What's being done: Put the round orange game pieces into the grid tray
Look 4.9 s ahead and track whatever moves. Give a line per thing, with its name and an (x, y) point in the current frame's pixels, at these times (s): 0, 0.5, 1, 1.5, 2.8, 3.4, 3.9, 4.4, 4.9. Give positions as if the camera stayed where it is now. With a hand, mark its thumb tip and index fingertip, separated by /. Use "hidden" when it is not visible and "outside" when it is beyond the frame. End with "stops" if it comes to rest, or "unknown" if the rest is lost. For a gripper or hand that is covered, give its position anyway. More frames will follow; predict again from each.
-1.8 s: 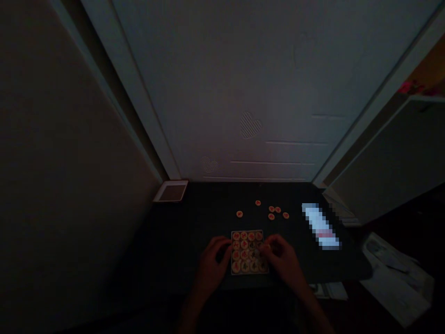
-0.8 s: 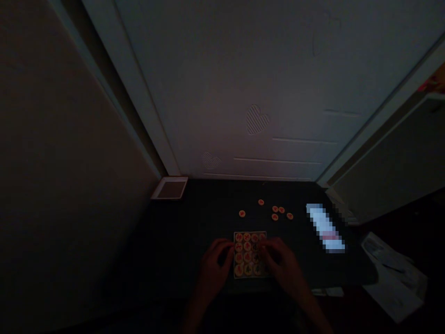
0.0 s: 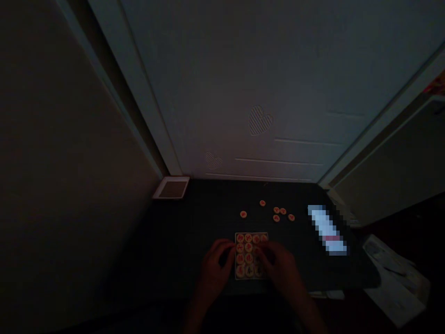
round orange game piece: (243, 214) (243, 214) (243, 214) (243, 214) (251, 232) (255, 250) (262, 261) (264, 259) (265, 259)
left hand: (234, 249)/(237, 246) (234, 250)/(237, 247) (234, 250)/(237, 247) (241, 222)/(243, 216) (253, 234)/(251, 230) (256, 253)/(255, 251) (259, 257)/(262, 254) (259, 258)/(263, 255) (263, 260)/(264, 257)
right hand: (259, 250)/(256, 248) (261, 262)/(252, 254) (264, 260)/(255, 250) (289, 242)/(286, 237) (292, 248)/(288, 244) (266, 263)/(260, 256) (262, 267)/(259, 255) (264, 265)/(264, 255) (263, 267)/(263, 256)

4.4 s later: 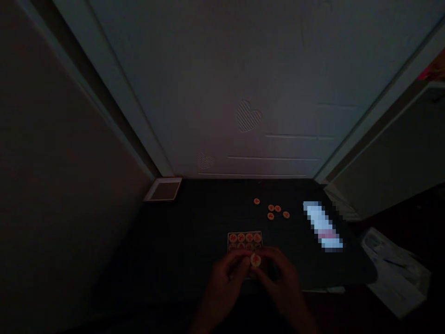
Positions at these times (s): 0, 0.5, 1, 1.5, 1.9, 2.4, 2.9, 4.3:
round orange game piece: (255, 260) (256, 260) (274, 248) (274, 248) (269, 258) (267, 258) (260, 255) (252, 259)
left hand: (249, 259)/(255, 255) (253, 261)/(255, 258) (221, 247)/(222, 245) (223, 251)/(225, 248) stops
right hand: (255, 267)/(255, 256) (254, 269)/(254, 257) (273, 253)/(276, 247) (272, 252)/(276, 248) (267, 257)/(272, 261) (268, 260)/(266, 260) (263, 263)/(260, 256) (257, 270)/(252, 263)

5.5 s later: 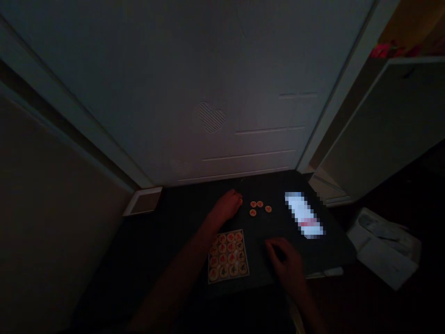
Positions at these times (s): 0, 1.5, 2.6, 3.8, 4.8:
round orange game piece: (240, 199) (228, 261) (243, 250) (255, 249) (224, 272)
left hand: (241, 202)/(243, 203) (228, 264)/(231, 257) (200, 252)/(203, 251) (203, 255)/(206, 252) (202, 255)/(206, 252)
right hand: (268, 247)/(266, 245) (233, 269)/(230, 261) (244, 257)/(244, 245) (253, 251)/(258, 247) (226, 277)/(223, 276)

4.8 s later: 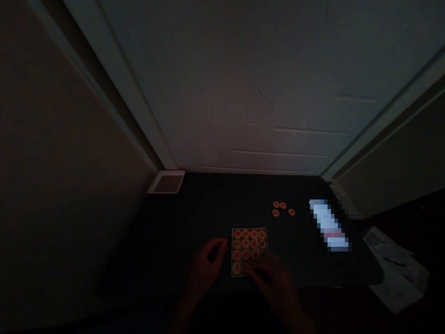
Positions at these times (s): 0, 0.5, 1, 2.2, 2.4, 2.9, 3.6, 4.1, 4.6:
round orange game piece: (275, 213) (275, 213) (275, 213) (272, 213) (271, 211) (274, 238) (259, 259) (265, 258) (275, 252)
left hand: (225, 245)/(227, 243) (225, 244)/(227, 242) (225, 244)/(227, 242) (275, 217)/(275, 212) (273, 215)/(274, 210) (279, 243)/(277, 233) (260, 255)/(266, 247) (262, 257)/(263, 255) (231, 242)/(235, 238)
right hand: (249, 271)/(246, 269) (250, 269)/(245, 266) (259, 273)/(252, 270) (309, 240)/(300, 240) (308, 240)/(300, 239) (304, 243)/(297, 242) (262, 267)/(260, 255) (264, 264)/(262, 254) (276, 254)/(276, 250)

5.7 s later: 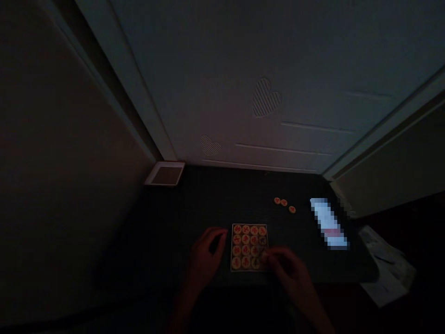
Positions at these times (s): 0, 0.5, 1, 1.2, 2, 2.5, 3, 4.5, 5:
round orange game piece: (264, 256) (259, 262) stops
round orange game piece: (277, 200) (277, 200) (277, 200) (277, 200) (277, 200) (277, 200) (279, 205) (272, 250) (278, 246)
left hand: (224, 236)/(228, 233) (224, 236)/(228, 232) (224, 236)/(228, 232) (224, 236)/(227, 232) (238, 219)/(241, 217) (279, 203)/(279, 196) (282, 208)/(284, 206) (273, 243)/(274, 246) (230, 230)/(232, 224)
right hand: (271, 257)/(266, 255) (262, 263)/(261, 265) (260, 264)/(260, 266) (261, 265)/(260, 266) (290, 250)/(286, 246) (306, 239)/(300, 237) (307, 240)/(301, 238) (273, 255)/(269, 242) (280, 247)/(277, 241)

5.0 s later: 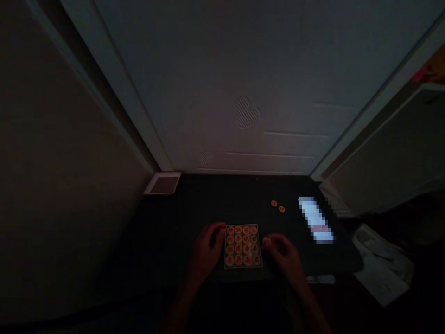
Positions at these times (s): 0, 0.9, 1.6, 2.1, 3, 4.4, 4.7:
round orange game piece: (266, 242) (266, 234) (267, 233) (263, 238) (255, 238) (252, 238) (252, 238)
left hand: (222, 230)/(225, 226) (225, 232)/(226, 223) (250, 233)/(255, 222) (222, 230)/(224, 224) (221, 239)/(224, 229) (273, 201)/(276, 199) (275, 204)/(276, 205)
right hand: (267, 242)/(267, 239) (266, 235)/(265, 230) (268, 234)/(265, 229) (262, 237)/(260, 235) (258, 238)/(254, 239) (283, 238)/(280, 240) (286, 237)/(282, 239)

